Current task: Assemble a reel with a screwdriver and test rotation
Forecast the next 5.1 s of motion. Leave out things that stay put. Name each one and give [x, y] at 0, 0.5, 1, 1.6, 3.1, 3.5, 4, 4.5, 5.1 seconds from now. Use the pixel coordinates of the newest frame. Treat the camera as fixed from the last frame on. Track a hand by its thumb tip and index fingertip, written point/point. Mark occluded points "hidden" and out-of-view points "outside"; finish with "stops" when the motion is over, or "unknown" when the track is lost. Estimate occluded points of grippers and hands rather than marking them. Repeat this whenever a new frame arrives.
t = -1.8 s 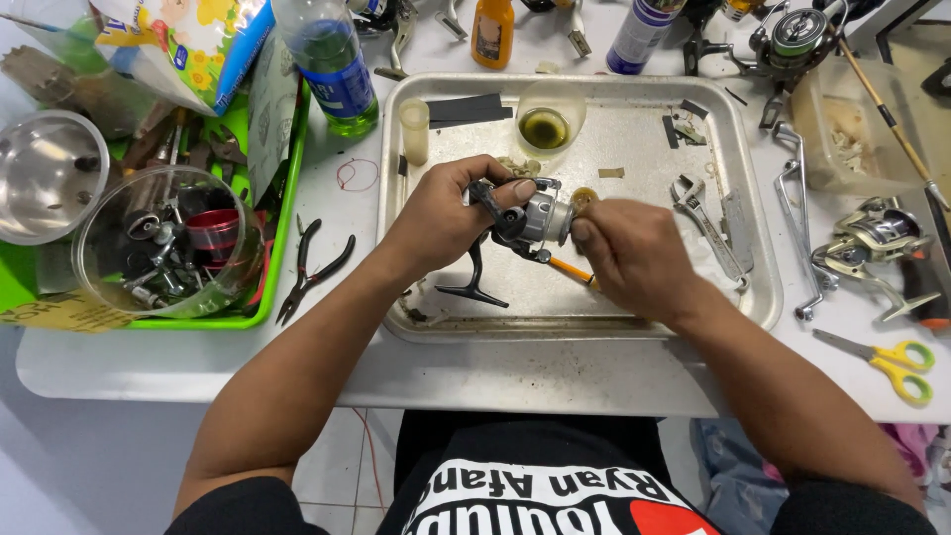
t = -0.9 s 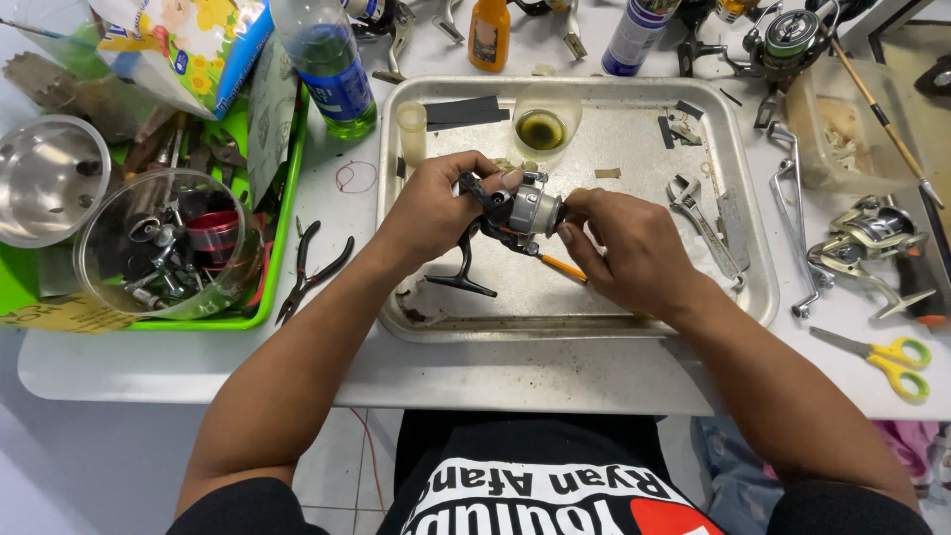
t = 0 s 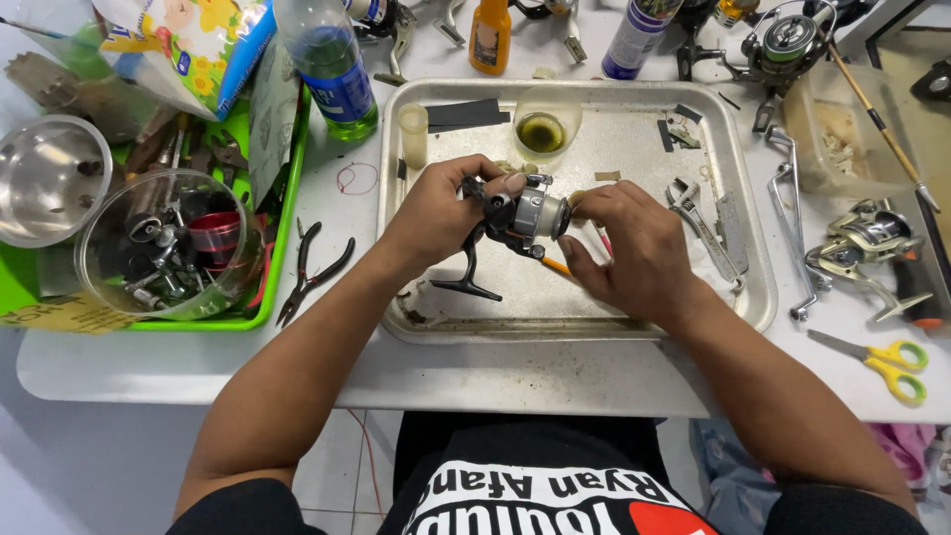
black and silver spinning reel: [516, 213] [519, 219] [511, 176] [519, 162] [571, 150] stops
left hand: [527, 176]/[518, 195] [528, 181]/[516, 204] [484, 140]/[500, 176] [514, 191]/[509, 148] [524, 265]/[520, 259] [487, 209]/[477, 208] [483, 192]/[473, 186] [539, 281]/[540, 277] [534, 277]/[530, 267]
right hand: [557, 234]/[568, 213] [563, 240]/[578, 215] [586, 212]/[568, 230] [581, 215]/[546, 267] [648, 141]/[638, 215] [650, 149]/[643, 224] [653, 151]/[645, 226] [639, 152]/[631, 228] [639, 145]/[634, 220]

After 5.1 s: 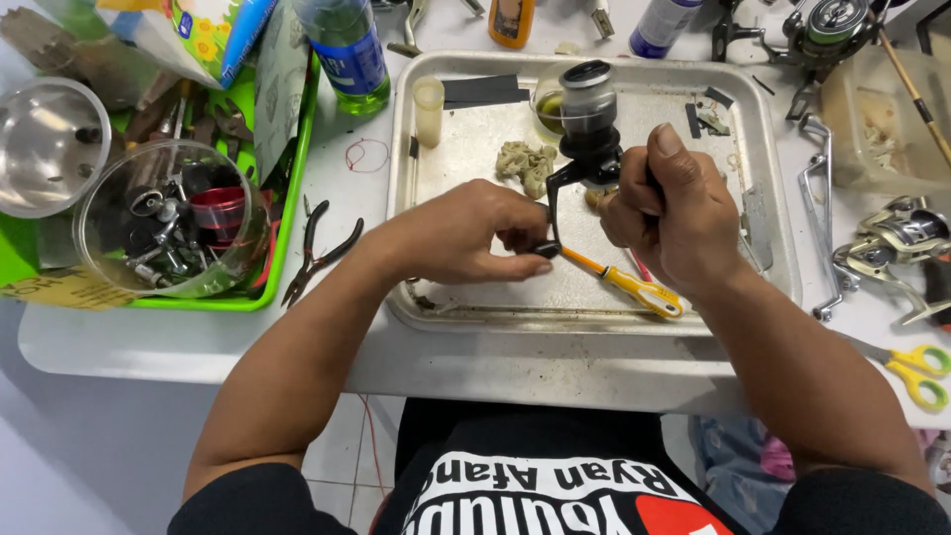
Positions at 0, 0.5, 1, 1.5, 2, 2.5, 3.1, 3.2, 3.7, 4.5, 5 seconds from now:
black and silver spinning reel: [590, 134] [578, 139] [583, 139] [592, 128] [591, 136] [588, 132] [582, 138] [567, 143] [578, 134] [583, 132] [584, 128]
left hand: [547, 266]/[542, 255] [421, 97]/[423, 75] [478, 127]/[463, 105] [542, 260]/[526, 249] [546, 252]/[543, 245] [537, 256]/[532, 248] [534, 263]/[523, 252] [513, 198]/[517, 196] [537, 282]/[533, 258] [495, 140]/[498, 135] [490, 138]/[488, 134]

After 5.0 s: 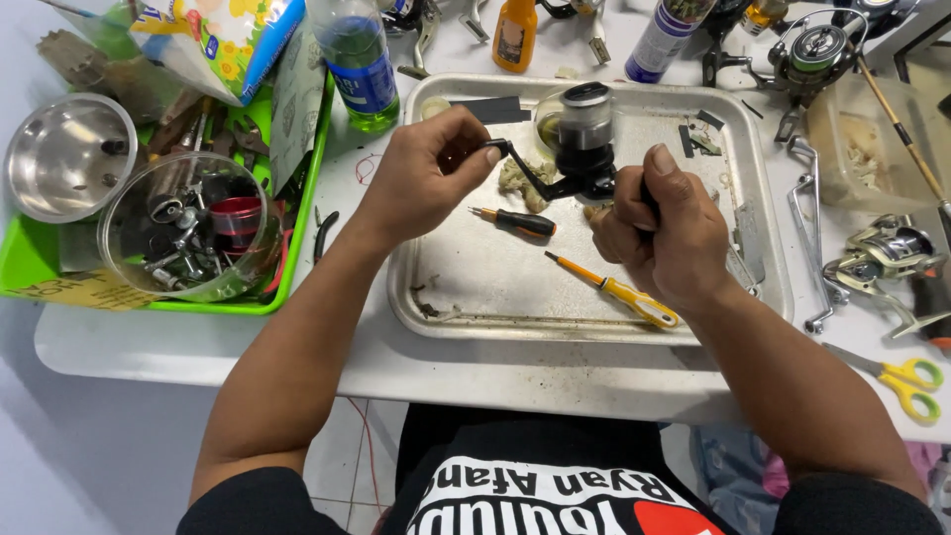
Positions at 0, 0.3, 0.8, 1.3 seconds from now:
left hand: [495, 157]/[493, 154] [541, 222]/[545, 218] [504, 157]/[498, 147] [433, 131]/[439, 82]

